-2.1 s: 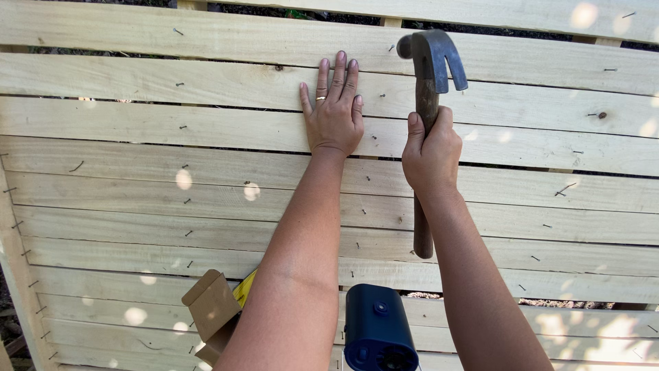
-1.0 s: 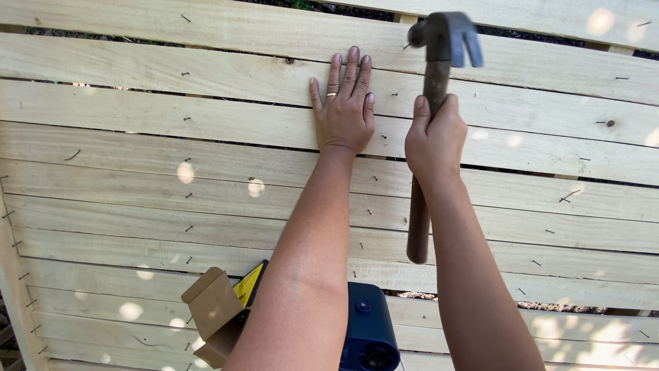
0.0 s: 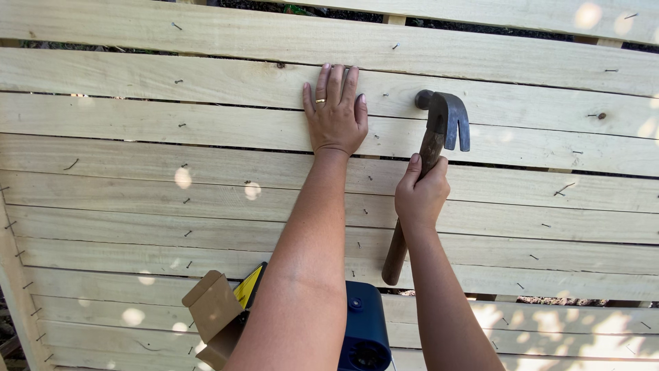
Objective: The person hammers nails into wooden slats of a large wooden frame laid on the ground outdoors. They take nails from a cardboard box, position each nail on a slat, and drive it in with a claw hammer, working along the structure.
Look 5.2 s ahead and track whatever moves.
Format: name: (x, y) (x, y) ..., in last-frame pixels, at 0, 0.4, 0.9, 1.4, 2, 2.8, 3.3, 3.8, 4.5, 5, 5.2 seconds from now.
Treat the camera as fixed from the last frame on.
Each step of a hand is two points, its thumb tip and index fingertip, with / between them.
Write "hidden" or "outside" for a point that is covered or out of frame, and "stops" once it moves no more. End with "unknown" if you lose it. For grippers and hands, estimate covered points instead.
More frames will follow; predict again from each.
claw hammer: (426, 165) (419, 167) (411, 167) (406, 168) (404, 165) (432, 140) (401, 265) (389, 296) (355, 326) (393, 367) outside
cardboard box of nails: (224, 314) (224, 314) (224, 314) (224, 314) (224, 314) (224, 314) (224, 314) (224, 314) (264, 341) outside outside
pale wooden slat with dark knots: (381, 95) (378, 97) (416, 46) stops
pale wooden slat: (389, 48) (389, 48) (387, 45) (386, 52) (408, 65) stops
left hand: (360, 99)/(352, 68) (355, 99)/(349, 64) (349, 89)/(347, 36) (340, 94)/(339, 46) (323, 211)/(306, 184) (338, 200)/(323, 172) (335, 171)/(319, 140) (358, 241)/(357, 214) (278, 275)/(286, 273) (318, 338)/(327, 345) (353, 358)/(359, 365)
right hand: (416, 156)/(420, 169) (410, 154)/(416, 167) (402, 153)/(410, 166) (396, 155)/(405, 166) (396, 153)/(405, 164) (417, 133)/(428, 139) (384, 262)/(391, 265) (376, 283)/(380, 285) (337, 311)/(348, 311) (378, 345)/(399, 349) outside

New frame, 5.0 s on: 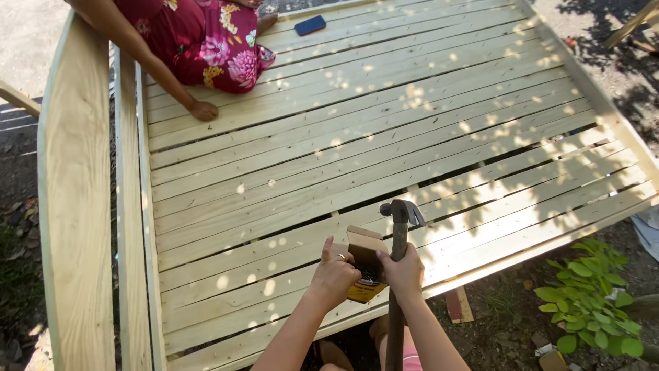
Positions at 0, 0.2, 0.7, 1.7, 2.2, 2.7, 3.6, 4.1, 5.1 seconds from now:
claw hammer: (397, 266) (432, 276) (472, 292) (523, 294) (505, 278) (468, 267) (364, 284) (338, 307) (355, 308)
cardboard box of nails: (364, 268) (392, 257) (464, 259) (511, 261) (488, 243) (448, 238) (325, 274) (302, 291) (265, 293)
left hand: (345, 276)/(354, 282) (364, 258)/(372, 264) (394, 250)/(405, 257) (441, 258)/(443, 255) (435, 248)/(439, 246) (431, 239)/(424, 236) (328, 296)/(334, 256) (313, 314)/(297, 281) (300, 292)/(277, 269)
right hand: (378, 252)/(394, 253) (404, 245)/(421, 248) (441, 257)/(445, 254) (473, 271)/(476, 267) (461, 255)/(469, 248) (436, 246)/(444, 239) (335, 267)/(346, 261) (324, 292)/(333, 295) (339, 304)/(344, 300)

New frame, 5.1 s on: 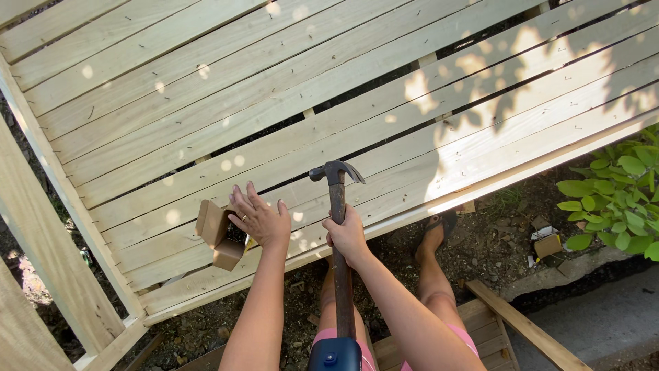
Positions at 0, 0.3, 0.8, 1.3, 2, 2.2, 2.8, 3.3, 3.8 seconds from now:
claw hammer: (340, 237) (393, 229) (508, 222) (496, 219) (497, 212) (501, 210) (476, 128) (484, 99) (484, 99)
left hand: (281, 204)/(249, 183) (349, 197)/(336, 173) (397, 205)/(390, 181) (401, 204)/(389, 182) (407, 203)/(392, 181) (411, 201)/(393, 183) (405, 191)/(393, 180) (409, 154)/(393, 131) (410, 151)/(401, 130)
right hand: (324, 220)/(331, 214) (369, 219)/(376, 214) (480, 205)/(484, 205) (462, 209)/(466, 206) (466, 203)/(469, 200) (467, 203)/(472, 200) (456, 132)/(461, 99) (454, 128)/(452, 108) (452, 140)/(446, 124)

